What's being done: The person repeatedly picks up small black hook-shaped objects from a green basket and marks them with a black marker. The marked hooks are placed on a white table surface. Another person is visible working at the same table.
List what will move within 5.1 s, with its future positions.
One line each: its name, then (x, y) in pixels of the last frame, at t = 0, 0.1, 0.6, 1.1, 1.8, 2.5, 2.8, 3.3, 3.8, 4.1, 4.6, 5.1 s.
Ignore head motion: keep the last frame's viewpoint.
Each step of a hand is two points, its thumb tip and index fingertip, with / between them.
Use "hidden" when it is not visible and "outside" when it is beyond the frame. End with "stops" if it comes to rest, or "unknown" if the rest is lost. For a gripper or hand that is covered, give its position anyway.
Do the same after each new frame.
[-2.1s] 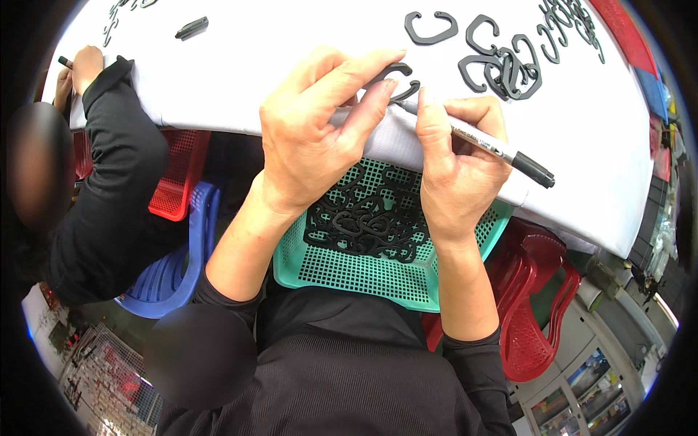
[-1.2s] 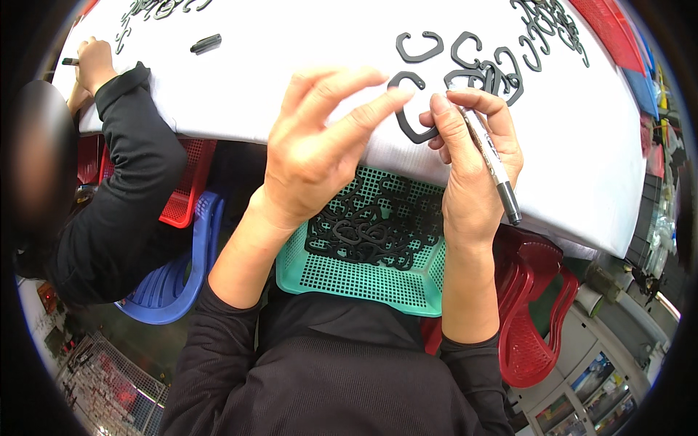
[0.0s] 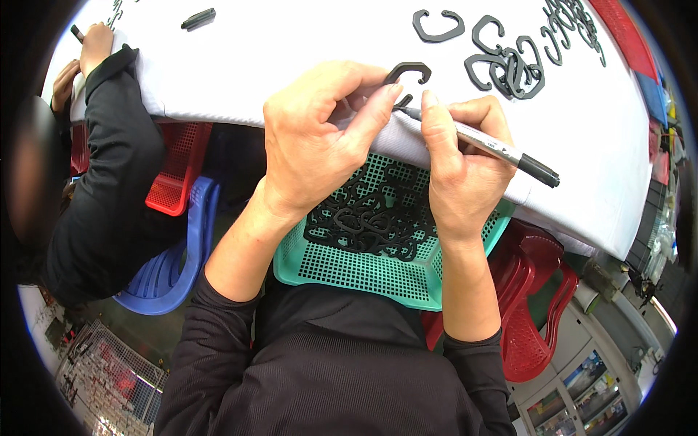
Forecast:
black marker pen: (485, 144) (485, 144) (499, 156) (486, 135) (494, 140) (547, 158) (545, 159) (540, 154) (538, 155) (539, 156) (537, 157) (530, 157)
black plastic hook: (402, 83) (402, 83) (402, 86) (384, 111) (379, 114) hidden hidden hidden hidden hidden hidden hidden
black plastic hook: hidden hidden hidden hidden hidden hidden hidden hidden hidden hidden (397, 82) (407, 95)
left hand: (387, 89)/(387, 73) (387, 90)/(387, 73) (380, 91)/(384, 70) (375, 103)/(389, 78) (370, 115)/(386, 93) (391, 186)/(395, 173) (392, 187)/(401, 174) (391, 187)/(398, 175) (397, 192)/(402, 183) (403, 205)/(423, 194) (382, 94)/(377, 70) (384, 109)/(380, 86)
right hand: (423, 100)/(442, 124) (422, 100)/(442, 122) (448, 108)/(465, 132) (426, 97)/(443, 121) (442, 99)/(454, 121) (526, 110)/(524, 129) (519, 111)/(519, 129) (511, 113)/(512, 123) (509, 114)/(511, 120) (510, 114)/(514, 121) (504, 115)/(508, 122) (494, 117)/(502, 124)

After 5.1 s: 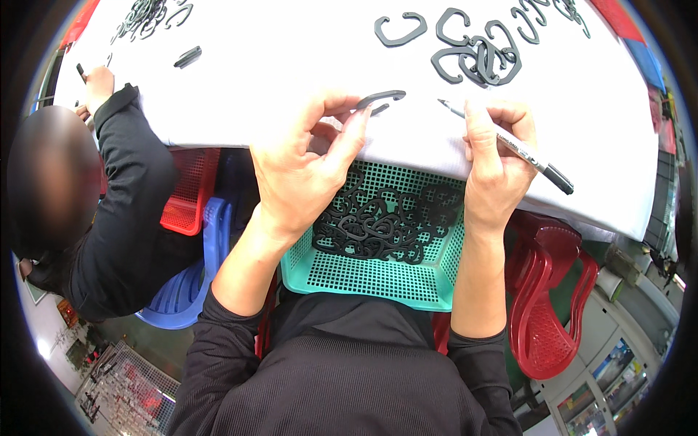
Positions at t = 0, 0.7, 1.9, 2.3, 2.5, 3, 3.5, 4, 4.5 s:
black marker pen: (510, 143) (471, 60) (506, 122) (467, 121) (467, 122) (465, 122) (486, 127) (464, 127) (462, 126)
black plastic hook: (400, 32) (400, 32) (370, 88) (369, 91) (370, 92) (373, 95) (371, 96) (361, 119) (361, 120)
left hand: (358, 118)/(351, 98) (371, 137)/(383, 125) (366, 100)/(364, 51) (363, 102)/(362, 62) (365, 104)/(365, 63) (368, 106)/(368, 65) (345, 96)/(359, 69) (336, 109)/(363, 92) (340, 111)/(364, 93)
right hand: (466, 109)/(478, 114) (431, 30)/(431, 17) (453, 77)/(441, 68) (410, 91)/(429, 114) (410, 92)/(428, 114) (406, 93)/(427, 116) (435, 92)/(454, 118) (404, 102)/(426, 122) (401, 103)/(422, 120)

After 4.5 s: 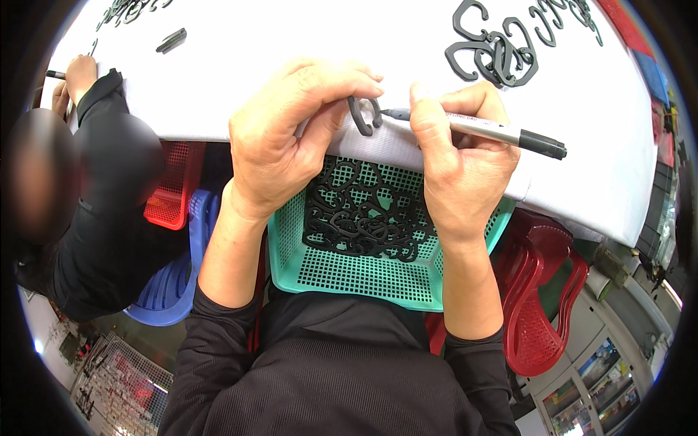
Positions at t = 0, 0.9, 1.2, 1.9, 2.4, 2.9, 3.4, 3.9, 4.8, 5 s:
black marker pen: (477, 129) (503, 129) (513, 142) (462, 134) (458, 133) (476, 147) (489, 127) (465, 119) (563, 148) (517, 123)
black plastic hook: (364, 113) (408, 135) (374, 72) (375, 72) (376, 73) (377, 79) (367, 92) (351, 102) (374, 205) hidden
left hand: (340, 102)/(370, 84) (373, 129)/(401, 102) (349, 87)/(353, 67) (353, 87)/(349, 70) (351, 86)/(352, 68) (350, 88)/(350, 68) (346, 91)/(353, 69) (341, 93)/(350, 72) (355, 180)/(388, 161) (367, 194)/(396, 177)
right hand: (411, 97)/(433, 118) (452, 82)/(440, 83) (478, 85)/(456, 83) (402, 92)/(423, 109) (398, 94)/(419, 111) (419, 99)/(439, 120) (433, 88)/(452, 111) (401, 83)/(420, 103) (541, 79)/(535, 74) (485, 74)/(489, 63)

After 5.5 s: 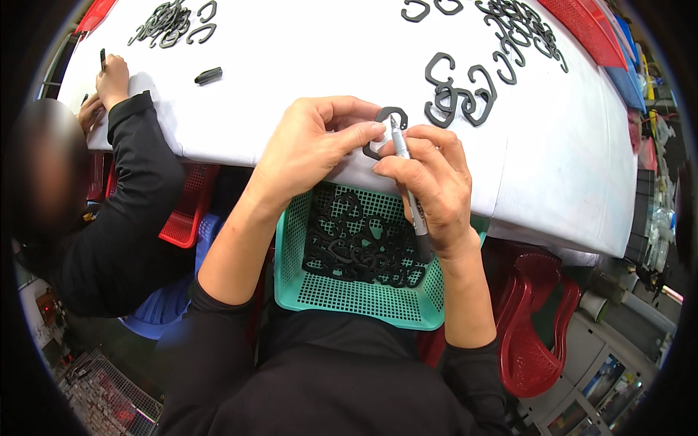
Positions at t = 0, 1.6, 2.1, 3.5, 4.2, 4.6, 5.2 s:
black marker pen: (407, 180) (435, 159) (460, 163) (448, 164) (470, 154) (435, 156) (429, 155)
black plastic hook: (385, 130) (369, 131) (365, 150) (359, 154) (364, 129) stops
left hand: (374, 128)/(376, 118) (353, 142)/(352, 132) (340, 156)/(350, 141) (332, 161)/(344, 144) (347, 140)/(354, 127) (355, 133)/(350, 123) (352, 134)/(351, 122)
right hand: (390, 169)/(386, 154) (388, 136)/(404, 156) (421, 137)/(432, 153) (392, 133)/(394, 120) (426, 121)/(423, 114) (389, 135)/(403, 145) (383, 133)/(397, 147)

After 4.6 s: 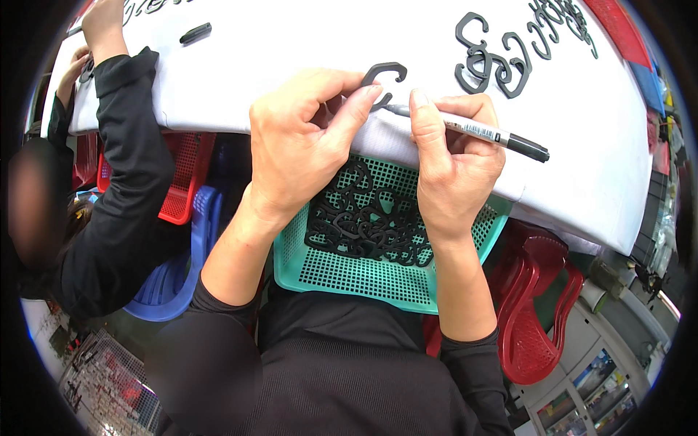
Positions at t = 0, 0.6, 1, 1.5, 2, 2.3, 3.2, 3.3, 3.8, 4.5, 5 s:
black marker pen: (469, 128) (462, 125) (487, 138) (465, 123) (461, 121) (513, 138) (486, 48) (469, 54) (461, 80) (504, 137) (474, 134)
black plastic hook: (382, 84) (382, 85) (376, 91) (361, 111) (362, 111) (370, 129) hidden hidden hidden hidden hidden
black plastic hook: (471, 29) (471, 29) (471, 29) (471, 29) (471, 29) (471, 29) (455, 53) (451, 55) (440, 86) (394, 87) (392, 90)
left hand: (371, 94)/(365, 82) (368, 94)/(367, 80) (365, 93)/(369, 71) (341, 99)/(365, 83) (344, 98)/(365, 82) (338, 127)/(378, 108) (381, 90)/(391, 63) (385, 91)/(394, 64) (425, 104)/(423, 70) (386, 87)/(386, 71) (387, 92)/(384, 81)
right hand: (415, 98)/(431, 111) (407, 95)/(423, 112) (438, 105)/(454, 123) (409, 96)/(426, 113) (402, 96)/(421, 113) (472, 90)/(477, 91) (454, 49)/(465, 28) (450, 54)/(457, 31) (457, 75)/(451, 53) (464, 106)/(463, 96) (419, 97)/(437, 119)

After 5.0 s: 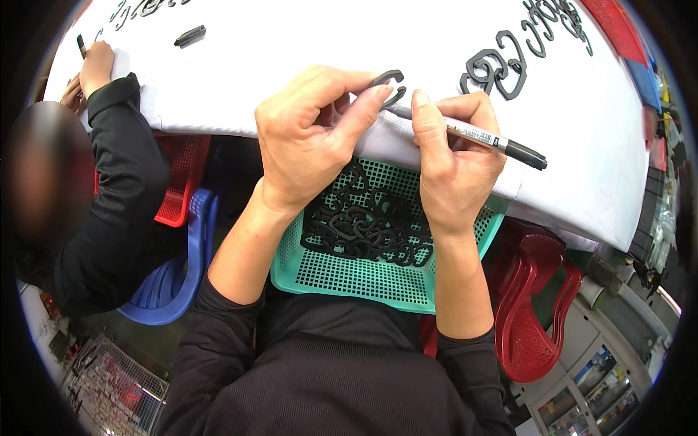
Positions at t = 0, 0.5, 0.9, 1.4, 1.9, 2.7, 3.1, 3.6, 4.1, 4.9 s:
black marker pen: (469, 133) (465, 132) (488, 144) (493, 134) (464, 132) (461, 152) (506, 123) (485, 135) (466, 135) (466, 137)
black plastic hook: (385, 89) (384, 89) (386, 93) (369, 116) (363, 120) (391, 114) (410, 127) (379, 88) (376, 85) (376, 91)
left hand: (381, 92)/(378, 81) (382, 93)/(377, 79) (375, 96)/(374, 80) (343, 110)/(368, 85) (340, 113)/(366, 87) (373, 100)/(413, 65) (372, 110)/(412, 95) (360, 92)/(371, 63) (371, 92)/(367, 74) (368, 97)/(370, 75)
right hand: (412, 97)/(432, 119) (409, 97)/(429, 118) (435, 103)/(453, 127) (437, 99)/(454, 117) (404, 106)/(421, 119) (405, 106)/(421, 85) (459, 90)/(450, 81) (435, 97)/(445, 101) (410, 103)/(427, 116) (415, 108)/(432, 122)

